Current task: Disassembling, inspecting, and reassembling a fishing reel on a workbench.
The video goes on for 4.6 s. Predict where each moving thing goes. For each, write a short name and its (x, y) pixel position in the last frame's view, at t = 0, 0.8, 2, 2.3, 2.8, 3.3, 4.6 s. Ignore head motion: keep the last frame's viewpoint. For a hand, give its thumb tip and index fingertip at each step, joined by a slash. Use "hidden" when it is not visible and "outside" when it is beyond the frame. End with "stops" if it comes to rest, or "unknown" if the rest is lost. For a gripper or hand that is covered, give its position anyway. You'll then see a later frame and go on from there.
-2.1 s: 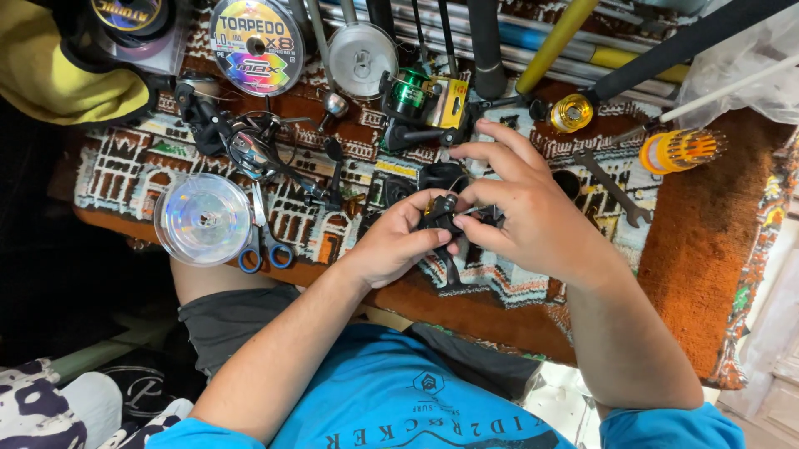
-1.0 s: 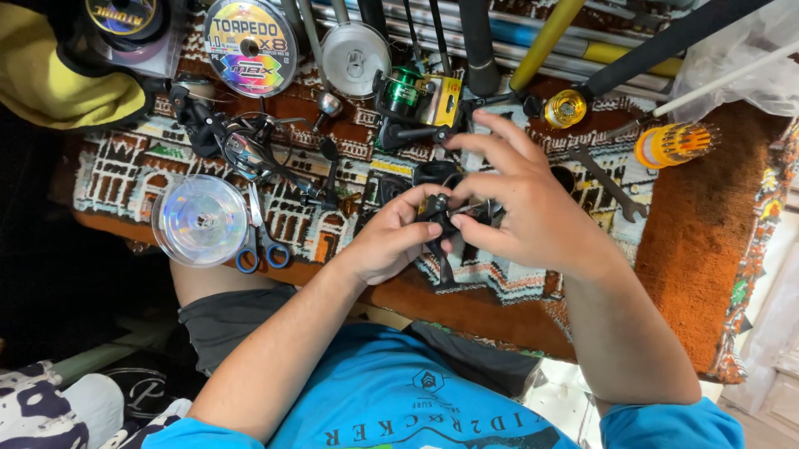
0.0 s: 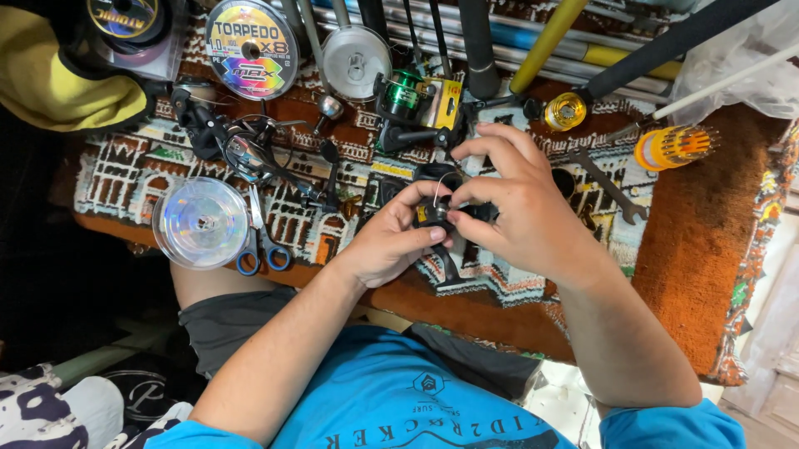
black spinning reel body with wire bail: (436, 218) (437, 220) (435, 225) (434, 223) (443, 220) (430, 226) (406, 206)
left hand: (443, 235)/(445, 195) (438, 235)/(448, 198) (427, 221)/(453, 206) (424, 217)/(450, 200) (430, 229)/(446, 189) (417, 211)/(448, 200) (383, 187)/(423, 185)
right hand: (449, 216)/(456, 212) (453, 221)/(457, 213) (448, 224)/(449, 222) (451, 223)/(455, 220) (451, 216)/(454, 213) (443, 223)/(450, 225) (524, 261)/(533, 247)

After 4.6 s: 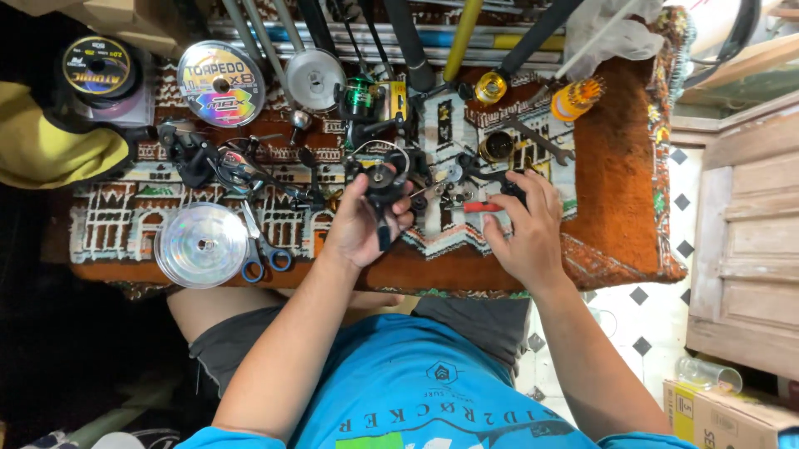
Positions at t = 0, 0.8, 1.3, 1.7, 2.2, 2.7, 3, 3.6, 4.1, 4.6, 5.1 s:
black spinning reel body with wire bail: (383, 187) (382, 211) (395, 207) (403, 199) (412, 210) (414, 218) (413, 219) (410, 225) (423, 217) (424, 222) (420, 223)
dark open-ended wrench: (541, 140) (541, 140) (531, 132) (555, 153) (454, 245) (448, 242) (443, 240) (449, 232) stops
left hand: (361, 174)/(393, 168) (370, 195)/(396, 192) (386, 204)/(404, 186) (345, 186)/(410, 177) (397, 208)/(404, 185) (401, 218)/(413, 186) (400, 216)/(418, 189) (406, 207)/(427, 200) (415, 224)/(423, 188) (419, 230)/(427, 190) (413, 223)/(427, 197)
right hand: (488, 213)/(491, 199) (483, 208)/(495, 194) (533, 147)/(537, 131) (549, 165)/(549, 152) (448, 250)/(438, 230) (447, 247)/(437, 230) (454, 239)/(439, 228) (461, 232)/(443, 226) (469, 247)/(452, 231) (462, 243)/(448, 230) (467, 238)/(449, 228)

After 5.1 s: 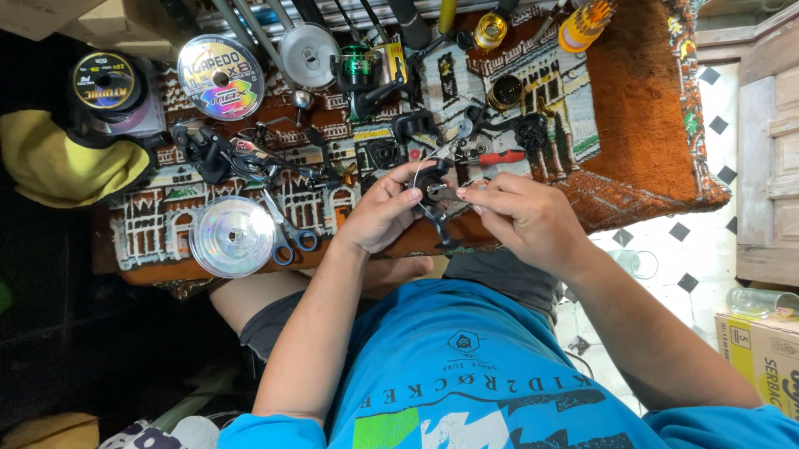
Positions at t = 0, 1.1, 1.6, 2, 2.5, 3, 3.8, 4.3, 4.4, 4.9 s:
black spinning reel body with wire bail: (432, 192) (435, 192) (428, 200) (433, 199) (435, 198) (434, 198) (423, 210) (431, 208) (431, 208) (427, 202)
dark open-ended wrench: (463, 197) (464, 204) (467, 200) (469, 204) (469, 206) (467, 204) (463, 208) (464, 215) (463, 215) (458, 207)
left hand: (424, 193)/(436, 164) (426, 197)/(431, 161) (422, 190)/(442, 173) (426, 199)/(436, 168) (429, 205)/(434, 169) (425, 200)/(433, 171) (416, 189)/(436, 182) (419, 194)/(431, 177) (420, 194)/(430, 176) (412, 185)/(421, 169)
right hand: (480, 200)/(459, 193) (477, 210)/(458, 199) (485, 196)/(461, 194) (481, 209)/(464, 201) (478, 212)/(461, 201) (481, 206)/(460, 199) (478, 204)/(455, 203) (478, 218)/(460, 210) (476, 215)/(460, 209) (465, 207)/(450, 203)

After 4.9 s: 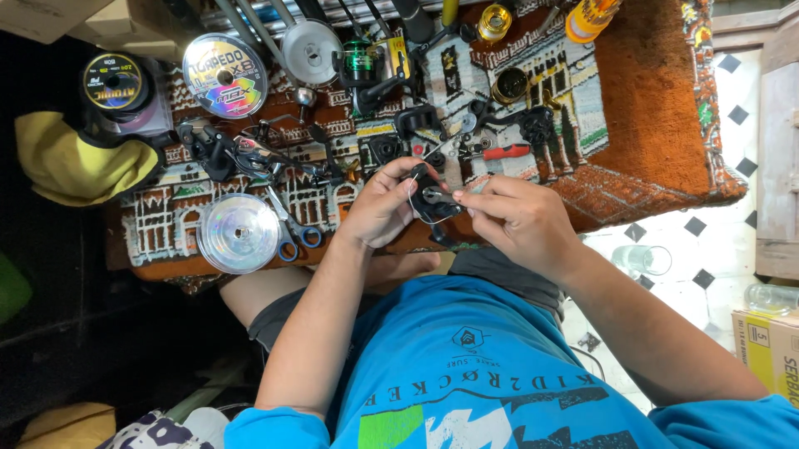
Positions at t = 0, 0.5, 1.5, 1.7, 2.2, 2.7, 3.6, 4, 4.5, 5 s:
black spinning reel body with wire bail: (432, 197) (429, 196) (421, 197) (421, 187) (414, 175) (445, 194) (444, 196) (552, 142) (552, 142) (547, 148)
dark open-ended wrench: (459, 201) (457, 198) (475, 196) (561, 147) (590, 128) stops
left hand: (417, 180)/(426, 164) (411, 174)/(427, 167) (410, 176)/(430, 171) (409, 179)/(428, 157) (396, 162)/(418, 174) (421, 192)/(445, 170) (455, 221)/(456, 171) (463, 183)/(469, 146) (475, 187)/(472, 183) (417, 182)/(407, 165)
right hand: (469, 202)/(454, 197) (471, 201)/(456, 199) (505, 206)/(486, 201) (567, 156)/(555, 142) (485, 189)/(486, 156) (435, 211)/(442, 151) (463, 238)/(448, 244) (567, 177)/(554, 209) (565, 163)/(567, 201) (555, 175)/(567, 204)

